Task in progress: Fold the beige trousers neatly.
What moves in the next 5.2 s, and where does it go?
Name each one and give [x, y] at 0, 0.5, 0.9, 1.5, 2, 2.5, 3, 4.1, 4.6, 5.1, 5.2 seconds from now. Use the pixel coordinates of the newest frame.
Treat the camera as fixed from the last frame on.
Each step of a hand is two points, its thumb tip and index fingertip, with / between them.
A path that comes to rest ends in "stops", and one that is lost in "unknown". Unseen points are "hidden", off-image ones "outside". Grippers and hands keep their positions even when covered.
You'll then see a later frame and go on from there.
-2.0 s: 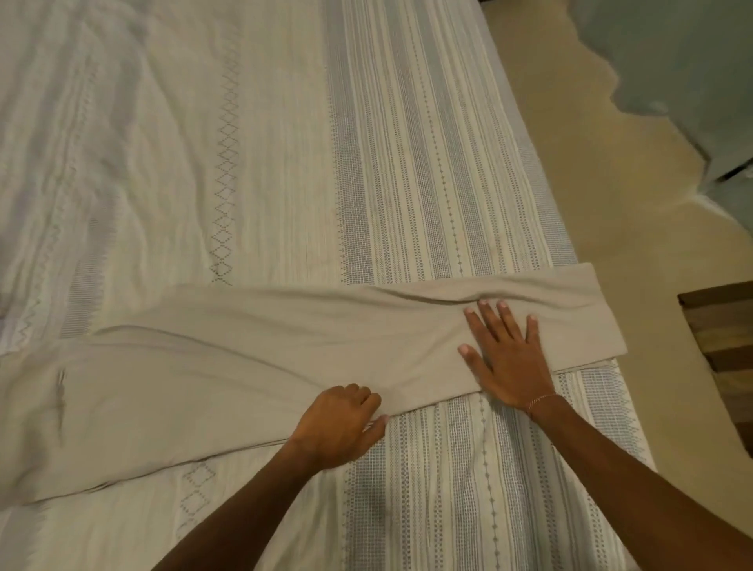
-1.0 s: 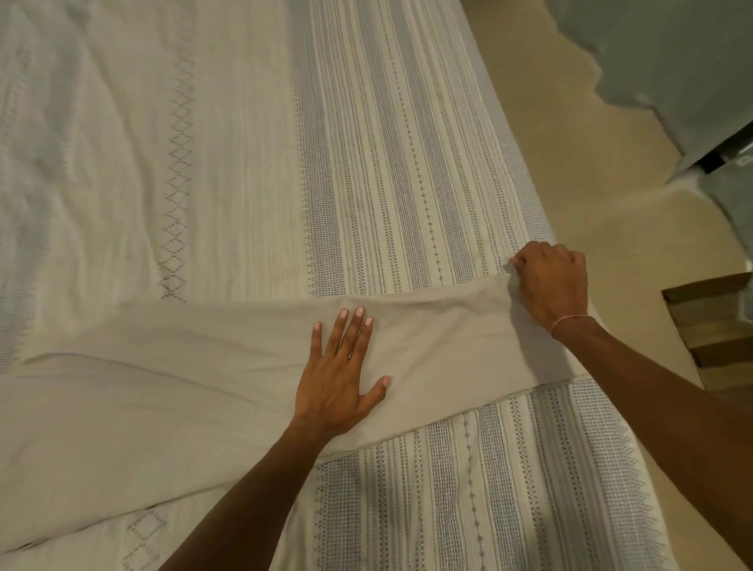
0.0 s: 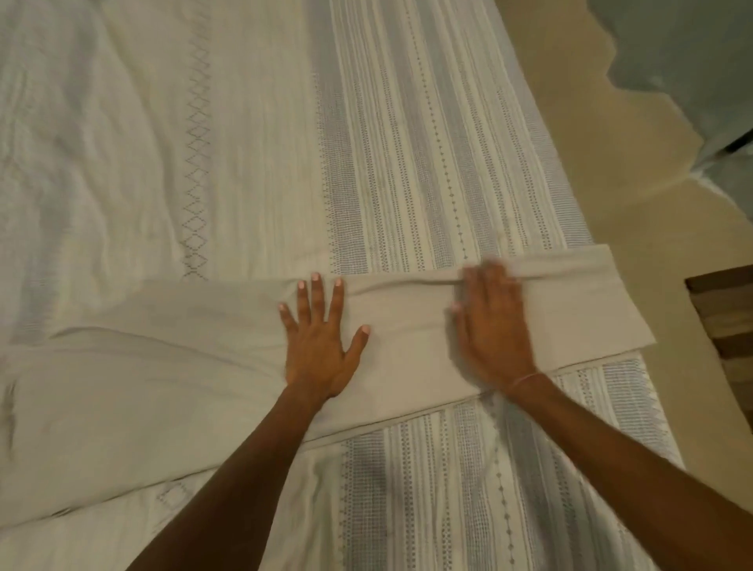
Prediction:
beige trousers: [265, 371] [258, 368] [258, 368] [258, 368] [258, 368] [258, 368] [258, 368] [286, 369] [186, 390] [149, 399] [156, 395]
left hand: [363, 325]/[335, 281] [164, 373]/[141, 328] [86, 404]/[50, 358] [44, 428]/outside [127, 433]/[100, 371] [302, 366]/[278, 314] [425, 365]/[404, 305] [485, 360]/[449, 289] [321, 315]/[323, 322] [276, 347]/[250, 317] [311, 375]/[290, 329]
right hand: [461, 305]/[476, 268] [351, 320]/[359, 286] [95, 435]/[90, 391] [104, 380]/[126, 329] [257, 375]/[272, 328] [343, 355]/[349, 312] [471, 333]/[474, 293] [583, 293]/[587, 290] [315, 377]/[327, 369] [374, 335]/[405, 313] [401, 328]/[431, 330]

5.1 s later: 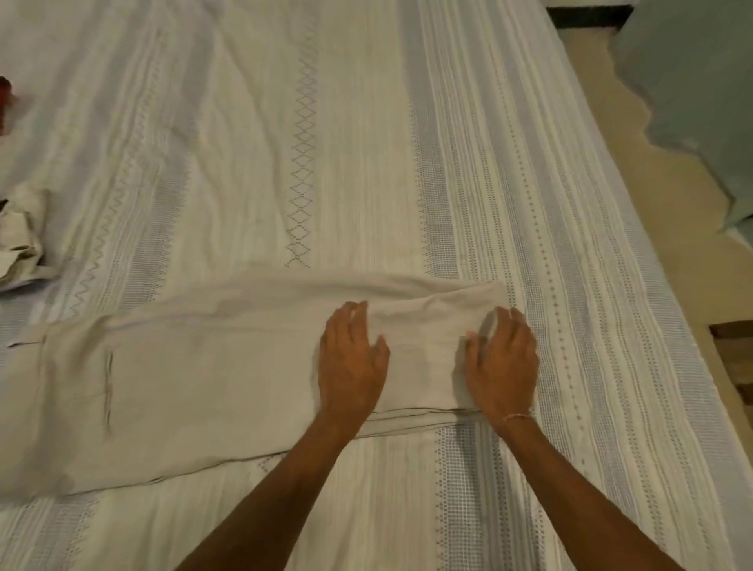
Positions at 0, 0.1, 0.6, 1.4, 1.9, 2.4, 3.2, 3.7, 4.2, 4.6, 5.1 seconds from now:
beige trousers: [253, 371] [257, 369] [306, 358] [263, 371] [268, 369] [281, 365] [282, 343] [284, 347] [290, 356] [321, 329] [494, 197]
left hand: [381, 334]/[359, 303] [409, 363]/[390, 319] [457, 365]/[437, 314] [269, 322]/[292, 320] [241, 336]/[252, 324] [307, 375]/[281, 336] [240, 308]/[262, 312] [206, 315]/[196, 299] [218, 319]/[212, 348] [248, 280]/[258, 288] [481, 180]/[452, 163]
right hand: [471, 332]/[498, 315] [492, 330]/[514, 335] [548, 320]/[557, 338] [327, 355]/[335, 334] [329, 360]/[352, 317] [400, 325]/[406, 339] [240, 369]/[239, 345] [212, 411]/[254, 343] [308, 338]/[352, 328] [356, 307]/[357, 295] [544, 191]/[558, 153]

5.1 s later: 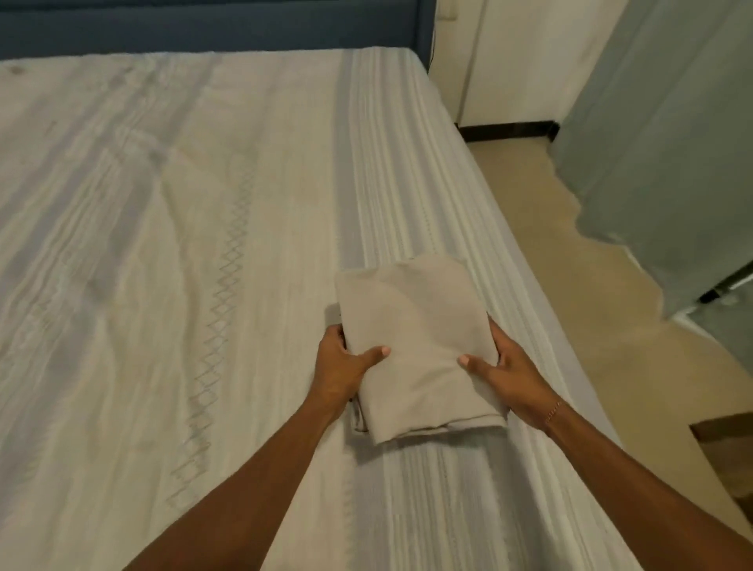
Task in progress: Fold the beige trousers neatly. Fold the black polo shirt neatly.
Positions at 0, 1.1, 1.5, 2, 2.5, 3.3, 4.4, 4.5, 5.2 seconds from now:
beige trousers: [418, 347] [449, 274] stops
left hand: [389, 347]/[361, 326] [369, 342]/[350, 305] [141, 518]/[141, 441] outside outside outside unknown
right hand: [458, 356]/[470, 309] [410, 344]/[425, 316] [193, 486]/[241, 415] outside outside outside unknown

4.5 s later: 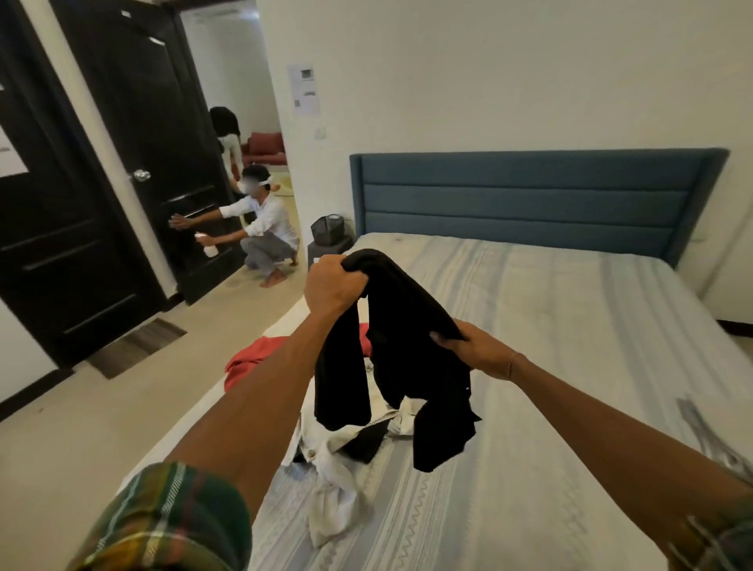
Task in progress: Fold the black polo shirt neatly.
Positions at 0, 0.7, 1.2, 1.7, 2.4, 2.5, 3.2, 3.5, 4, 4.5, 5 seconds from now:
black polo shirt: [402, 347] [568, 378] [679, 367] [710, 360] outside outside [737, 346] [721, 365] [712, 363] [713, 338] [675, 355]
left hand: [358, 278]/[354, 283] [599, 314]/[574, 299] [650, 243]/[658, 265] outside [739, 300]/[691, 252] [743, 299]/[679, 257] [687, 258]/[669, 265] [666, 254]/[653, 239] [704, 186]/[683, 194] [688, 172]/[682, 225] [622, 256]/[615, 260]
right hand: [430, 332]/[423, 326] [578, 276]/[577, 285] [698, 242]/[672, 259] [752, 256]/[745, 228] outside outside outside outside outside outside outside

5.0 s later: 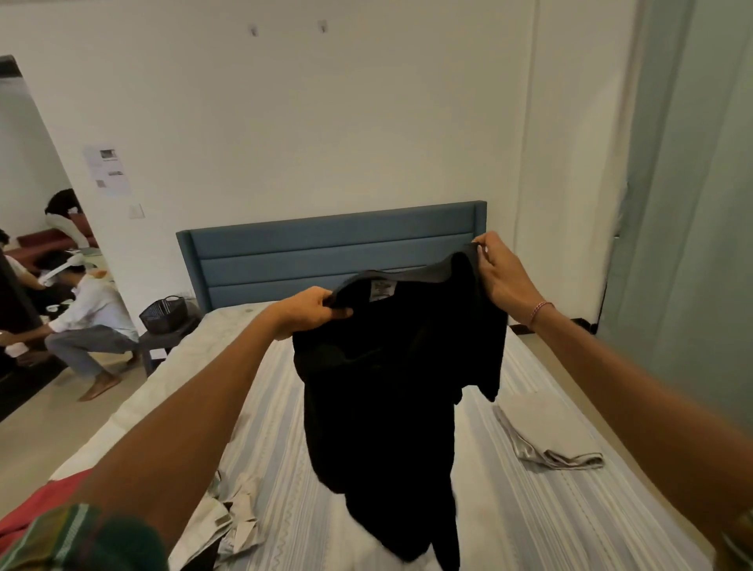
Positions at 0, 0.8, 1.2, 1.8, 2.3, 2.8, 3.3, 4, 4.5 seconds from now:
black polo shirt: [388, 400] [390, 447] [395, 519] outside [424, 535] [434, 560] [429, 542] stops
left hand: [347, 316]/[348, 319] [306, 374]/[310, 323] [338, 355]/[285, 349] [366, 368]/[300, 384] [382, 413]/[361, 415] [409, 503]/[408, 504] [412, 478]/[409, 481] [420, 477]/[421, 478] [420, 480]/[420, 481]
right hand: [476, 247]/[471, 253] [486, 305]/[516, 317] [503, 320]/[533, 326] [536, 360]/[562, 367] [469, 437]/[476, 427] [435, 516]/[436, 509] [423, 475]/[427, 478] [425, 479]/[426, 482] [426, 484]/[427, 480]

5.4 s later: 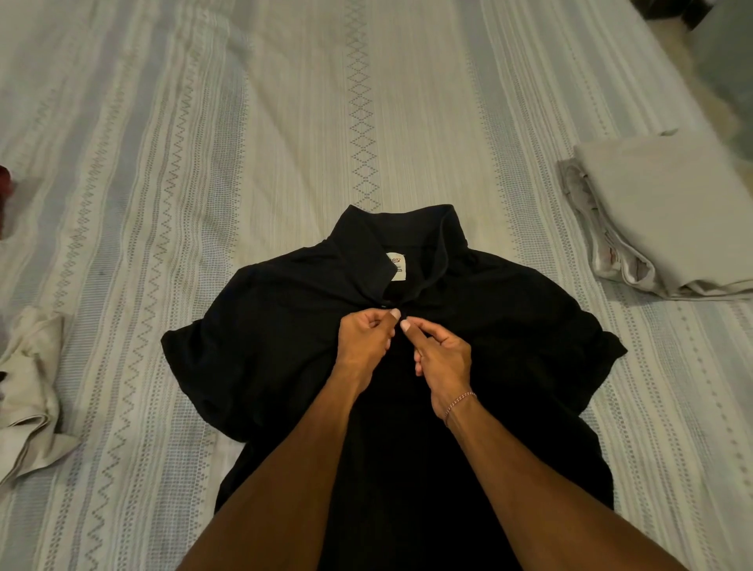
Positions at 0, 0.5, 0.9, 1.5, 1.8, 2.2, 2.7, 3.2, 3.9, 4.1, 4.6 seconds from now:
black polo shirt: [406, 430] [405, 433] [405, 425] [406, 415] [408, 416] [409, 416] [410, 421] [412, 419] [411, 415] [411, 416] [411, 426]
left hand: [394, 312]/[399, 324] [395, 324]/[398, 324] [379, 311]/[367, 303] [391, 282]/[385, 271] [392, 285]/[386, 288] [395, 279]/[392, 301] [398, 305]/[396, 298] [393, 298]/[393, 294] [389, 300]/[383, 288] [390, 302]/[381, 288] [384, 316]/[374, 330]
right hand: [403, 323]/[406, 319] [408, 323]/[408, 317] [410, 318]/[420, 300] [409, 290]/[416, 278] [404, 291]/[410, 281] [397, 287]/[411, 280] [397, 290]/[401, 281] [397, 282]/[393, 273] [393, 290]/[395, 283] [395, 287]/[404, 278] [442, 316]/[465, 316]

